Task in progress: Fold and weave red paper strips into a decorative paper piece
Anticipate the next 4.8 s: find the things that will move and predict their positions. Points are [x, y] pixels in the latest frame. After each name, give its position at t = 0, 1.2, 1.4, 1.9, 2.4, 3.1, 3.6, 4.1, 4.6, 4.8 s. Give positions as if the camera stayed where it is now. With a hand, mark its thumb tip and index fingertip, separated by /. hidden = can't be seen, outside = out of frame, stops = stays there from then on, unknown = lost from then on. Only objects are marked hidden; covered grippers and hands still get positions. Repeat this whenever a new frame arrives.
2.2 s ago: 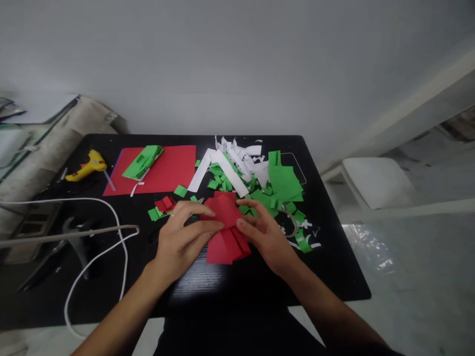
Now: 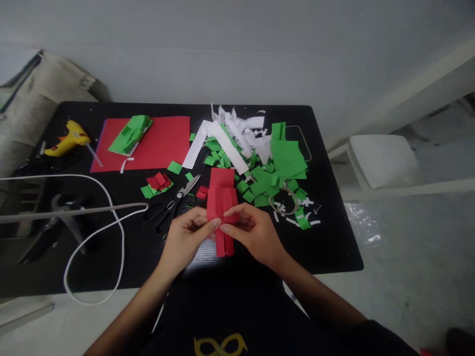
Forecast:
folded red paper piece with slits: [223, 222] [223, 219] [224, 219] [227, 233] [225, 232] [225, 236] [232, 229] [223, 234] [206, 229] [217, 225]
left hand: [224, 221]/[218, 223] [218, 221]/[216, 226] [218, 222]/[217, 226] [205, 226]/[213, 226] [211, 223]/[215, 220] [217, 225]/[217, 237] [198, 220]/[195, 234] [215, 223]/[212, 236] [207, 219]/[206, 222] [214, 224]/[212, 224]
right hand: [221, 227]/[225, 217] [223, 224]/[233, 202] [225, 222]/[234, 204] [246, 203]/[239, 220] [224, 221]/[226, 226] [221, 224]/[226, 233] [227, 219]/[231, 227] [223, 222]/[225, 227] [234, 216]/[237, 223] [232, 223]/[233, 216]

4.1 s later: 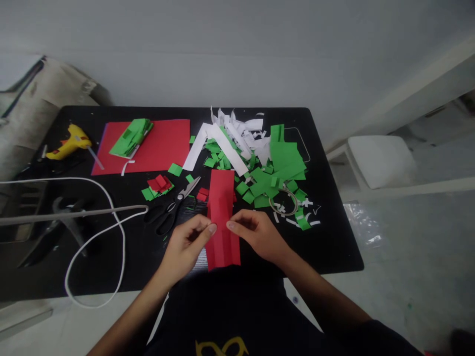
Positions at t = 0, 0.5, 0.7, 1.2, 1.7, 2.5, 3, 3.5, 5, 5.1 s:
folded red paper piece with slits: [223, 235] [207, 231] [217, 226] [221, 231] [223, 226] [222, 235] [225, 238] [221, 238] [220, 220] [219, 219]
left hand: [215, 225]/[212, 237] [207, 220]/[207, 224] [214, 225]/[212, 226] [220, 236]/[218, 238] [212, 229]/[215, 215] [210, 230]/[217, 226] [209, 238]/[224, 238] [216, 236]/[218, 234] [225, 231]/[221, 242] [224, 230]/[219, 242]
right hand: [223, 223]/[225, 229] [234, 217]/[237, 224] [232, 224]/[232, 217] [234, 219]/[231, 202] [225, 230]/[234, 217] [235, 223]/[225, 223] [224, 237]/[220, 232] [222, 235]/[218, 236] [218, 230]/[222, 222] [218, 234]/[222, 221]

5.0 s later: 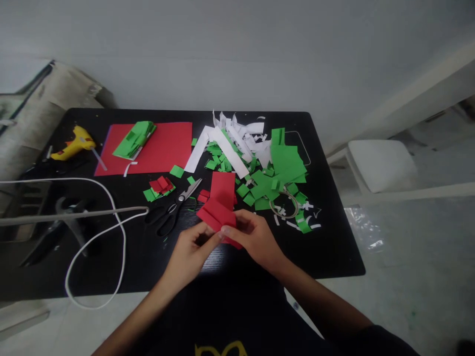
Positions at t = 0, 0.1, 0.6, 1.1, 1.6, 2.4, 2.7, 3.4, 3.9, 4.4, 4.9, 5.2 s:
folded red paper piece with slits: [221, 222] [220, 221] [221, 226] [221, 232] [222, 234] [218, 236] [226, 221] [224, 229] [225, 233] [226, 241] stops
left hand: [226, 233]/[222, 244] [225, 232]/[220, 244] [190, 211]/[193, 214] [213, 227]/[215, 224] [202, 229]/[216, 229] [206, 225]/[201, 234] [193, 210]/[201, 213] [227, 229]/[222, 229] [222, 225]/[219, 228] [215, 228]/[224, 231] [221, 230]/[221, 223] [220, 228]/[223, 227]
right hand: [219, 232]/[223, 224] [218, 236]/[223, 223] [220, 239]/[226, 228] [227, 228]/[226, 225] [227, 230]/[229, 225] [225, 237]/[229, 227] [229, 224]/[232, 213] [226, 229]/[229, 225] [227, 229]/[228, 223] [236, 227]/[229, 227] [227, 231]/[232, 224] [226, 230]/[225, 225]

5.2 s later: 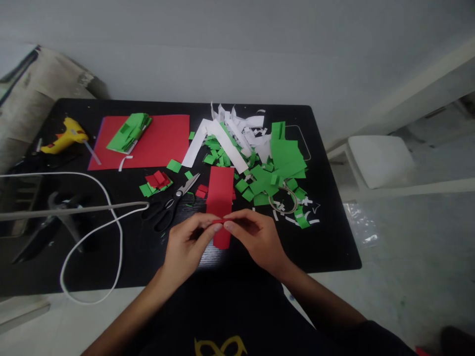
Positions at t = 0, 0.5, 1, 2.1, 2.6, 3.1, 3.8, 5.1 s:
folded red paper piece with slits: [222, 234] [223, 235] [224, 236] [220, 233] [220, 232] [219, 230] [217, 231] [217, 250]
left hand: [218, 224]/[221, 223] [219, 224]/[222, 222] [219, 222]/[222, 222] [216, 220]/[220, 219] [216, 219]/[219, 220] [217, 218]/[219, 220] [214, 217]/[213, 225] [220, 217]/[204, 242]
right hand: [224, 225]/[224, 220] [226, 223]/[224, 223] [227, 221]/[225, 223] [225, 220]/[224, 222] [226, 220]/[225, 222] [220, 224]/[222, 220] [216, 229]/[217, 239] [214, 249]/[221, 258]

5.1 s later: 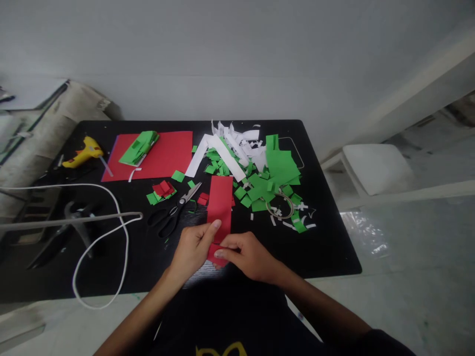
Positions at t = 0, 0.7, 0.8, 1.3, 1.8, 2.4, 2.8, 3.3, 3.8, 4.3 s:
folded red paper piece with slits: [217, 254] [214, 257] [215, 260] [211, 265] [209, 266] [217, 237] [224, 236] [226, 240] [226, 234] [216, 233]
left hand: [220, 222]/[205, 247] [222, 220]/[210, 245] [225, 222]/[210, 246] [234, 232]/[223, 249] [240, 239]/[230, 251] [216, 230]/[215, 233] [217, 226]/[223, 224] [222, 227]/[222, 227] [220, 231]/[223, 224] [217, 223]/[215, 231]
right hand: [215, 253]/[221, 262] [211, 257]/[218, 267] [209, 266]/[213, 275] [202, 279]/[194, 301] [203, 278]/[230, 304] [210, 256]/[213, 259] [234, 227]/[225, 218] [233, 232]/[223, 226] [227, 223]/[224, 221] [221, 238]/[221, 222]

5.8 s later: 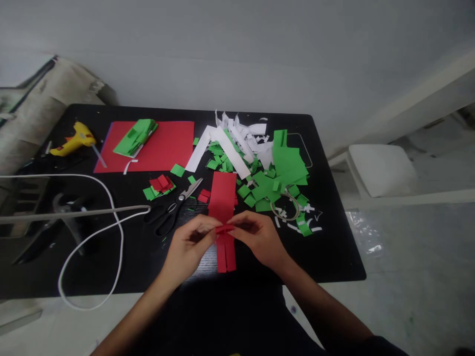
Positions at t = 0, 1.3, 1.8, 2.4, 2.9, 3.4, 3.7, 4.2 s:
folded red paper piece with slits: [226, 246] [225, 228] [224, 228] [225, 229] [226, 241] [228, 246] stops

